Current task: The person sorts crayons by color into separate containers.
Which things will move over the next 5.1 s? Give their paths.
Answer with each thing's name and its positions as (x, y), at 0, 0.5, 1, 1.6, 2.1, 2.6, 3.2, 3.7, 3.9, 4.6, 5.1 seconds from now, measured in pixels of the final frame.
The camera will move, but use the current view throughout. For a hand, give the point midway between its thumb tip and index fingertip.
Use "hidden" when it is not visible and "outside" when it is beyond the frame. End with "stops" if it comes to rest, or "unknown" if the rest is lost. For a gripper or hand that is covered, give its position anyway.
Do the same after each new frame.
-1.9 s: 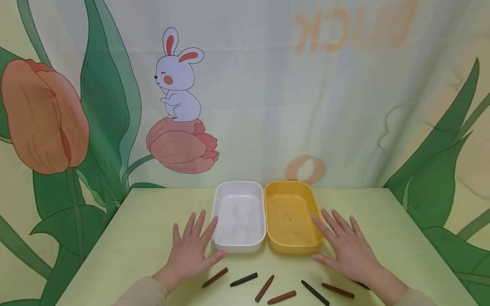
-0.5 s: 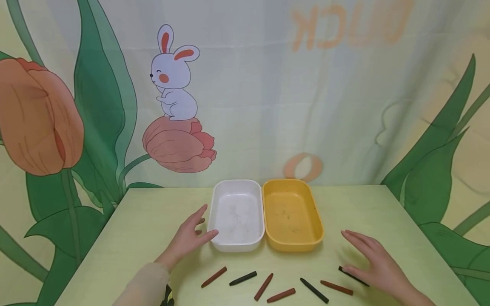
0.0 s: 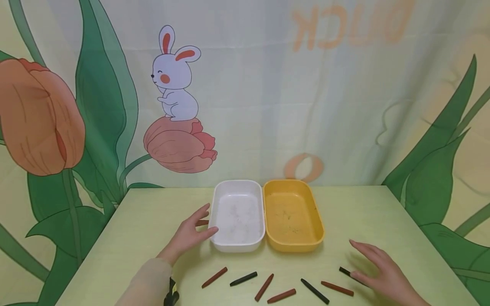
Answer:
black crayon: (353, 275) (353, 275) (353, 275) (353, 275) (353, 275) (356, 275) (352, 263) (337, 245) (327, 240) (285, 229) (268, 224)
right hand: (341, 248) (340, 256) (340, 258) (338, 262) (340, 265) (342, 267) (339, 253) (326, 238) (316, 233) (279, 223) (262, 218)

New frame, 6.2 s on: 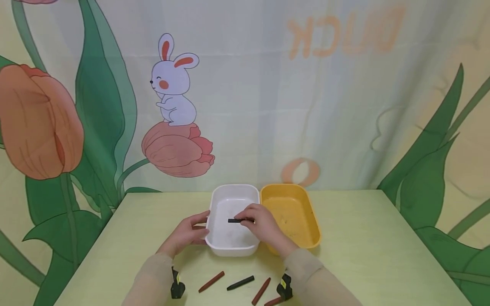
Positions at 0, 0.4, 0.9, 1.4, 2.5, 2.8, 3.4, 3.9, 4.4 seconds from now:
black crayon: (241, 220) (239, 214) (237, 213) (238, 234) stops
right hand: (239, 215) (237, 210) (236, 208) (236, 207) (249, 218) (261, 223) (284, 242) (300, 255) (302, 274)

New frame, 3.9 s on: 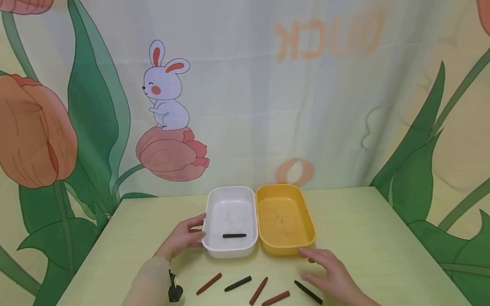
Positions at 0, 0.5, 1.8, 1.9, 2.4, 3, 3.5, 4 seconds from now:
black crayon: (309, 292) (309, 292) (309, 291) (309, 292) (308, 288) (296, 273) (287, 260) (279, 245)
right hand: (295, 253) (298, 272) (299, 281) (299, 281) (298, 278) (289, 263) (281, 252) (274, 239)

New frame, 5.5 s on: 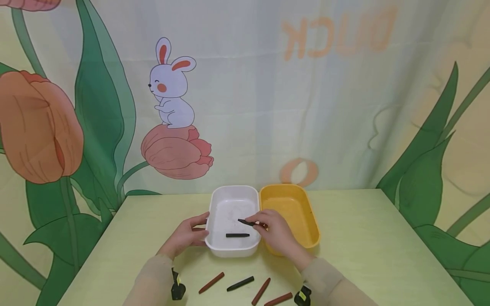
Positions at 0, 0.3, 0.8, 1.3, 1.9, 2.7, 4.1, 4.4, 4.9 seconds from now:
black crayon: (251, 223) (246, 220) (241, 218) (240, 214) (240, 212) (241, 225) stops
right hand: (250, 218) (245, 215) (241, 212) (240, 209) (240, 207) (240, 208) (239, 240) (239, 247) (239, 262)

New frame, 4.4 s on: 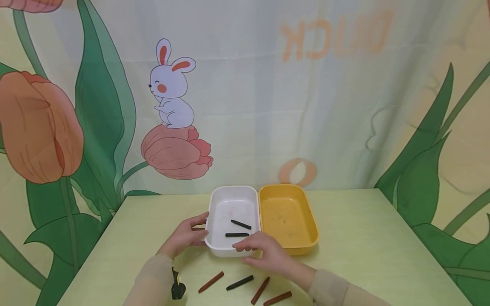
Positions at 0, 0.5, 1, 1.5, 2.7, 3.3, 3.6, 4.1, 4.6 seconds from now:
black crayon: (240, 282) (240, 282) (240, 282) (240, 282) (239, 275) (234, 270) (229, 263) (232, 238) (233, 224)
right hand: (239, 246) (238, 261) (237, 271) (238, 275) (237, 267) (231, 263) (229, 256) (233, 232) (233, 219)

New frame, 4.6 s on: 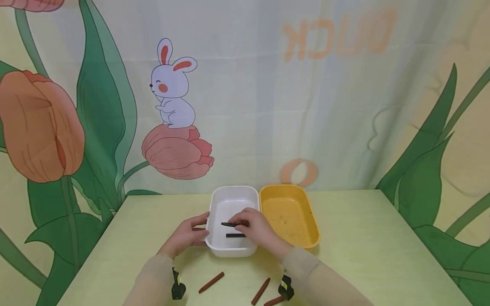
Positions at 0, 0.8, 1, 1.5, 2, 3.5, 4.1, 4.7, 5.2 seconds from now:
left hand: (213, 216) (213, 216) (213, 217) (213, 217) (213, 217) (199, 224) (196, 234) (205, 250) (211, 257)
right hand: (234, 220) (236, 212) (236, 212) (235, 212) (237, 209) (277, 212) (299, 208) (311, 206) (312, 206)

